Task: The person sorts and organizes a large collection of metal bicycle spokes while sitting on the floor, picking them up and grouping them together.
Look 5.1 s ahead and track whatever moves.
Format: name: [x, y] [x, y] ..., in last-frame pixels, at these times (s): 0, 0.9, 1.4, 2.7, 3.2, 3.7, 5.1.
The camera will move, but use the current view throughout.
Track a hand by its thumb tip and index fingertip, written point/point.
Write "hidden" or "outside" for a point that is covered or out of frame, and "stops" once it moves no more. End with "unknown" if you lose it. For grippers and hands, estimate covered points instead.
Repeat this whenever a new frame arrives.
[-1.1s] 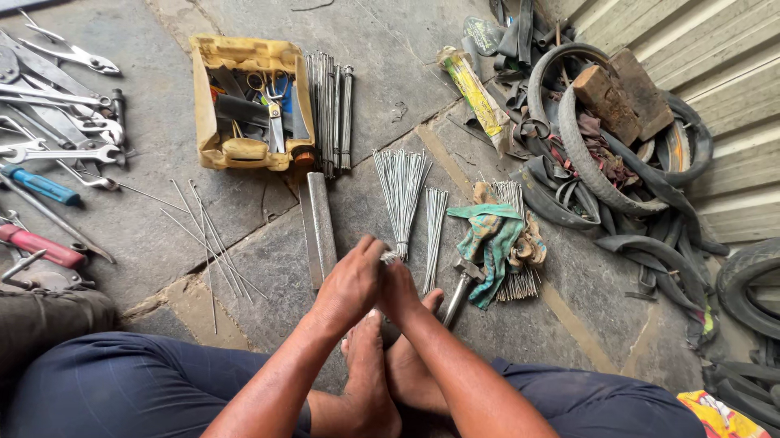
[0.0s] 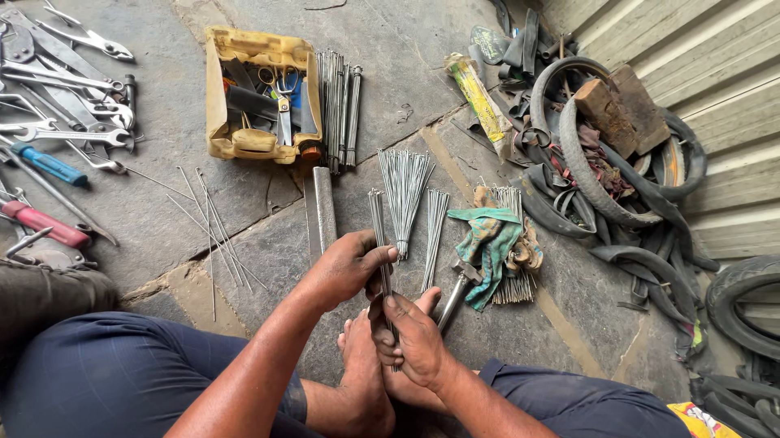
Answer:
small bunch of metal bicycle spokes: [385, 277] [402, 268] [400, 269] [380, 288] [365, 270] [373, 263] [369, 230]
left hand: [396, 251]/[385, 265] [407, 243]/[408, 257] [400, 244]/[415, 244] [378, 243]/[395, 249] [363, 232]/[371, 235] [365, 236]/[380, 224] [238, 174]/[242, 178]
right hand: [391, 297]/[374, 310] [414, 293]/[388, 313] [411, 295]/[380, 315] [390, 296]/[367, 315] [368, 316]/[356, 311] [378, 307]/[363, 307] [375, 264]/[369, 271]

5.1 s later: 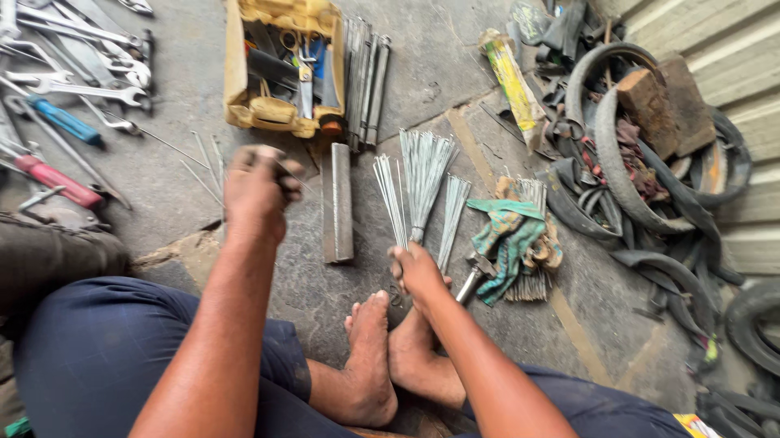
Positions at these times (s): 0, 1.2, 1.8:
small bunch of metal bicycle spokes: [394, 214] [374, 200] [360, 211]
left hand: [269, 148]/[273, 153] [321, 193]/[316, 193] [302, 189]/[302, 190]
right hand: [398, 249]/[391, 256] [361, 204]/[370, 200] [376, 236]/[382, 238]

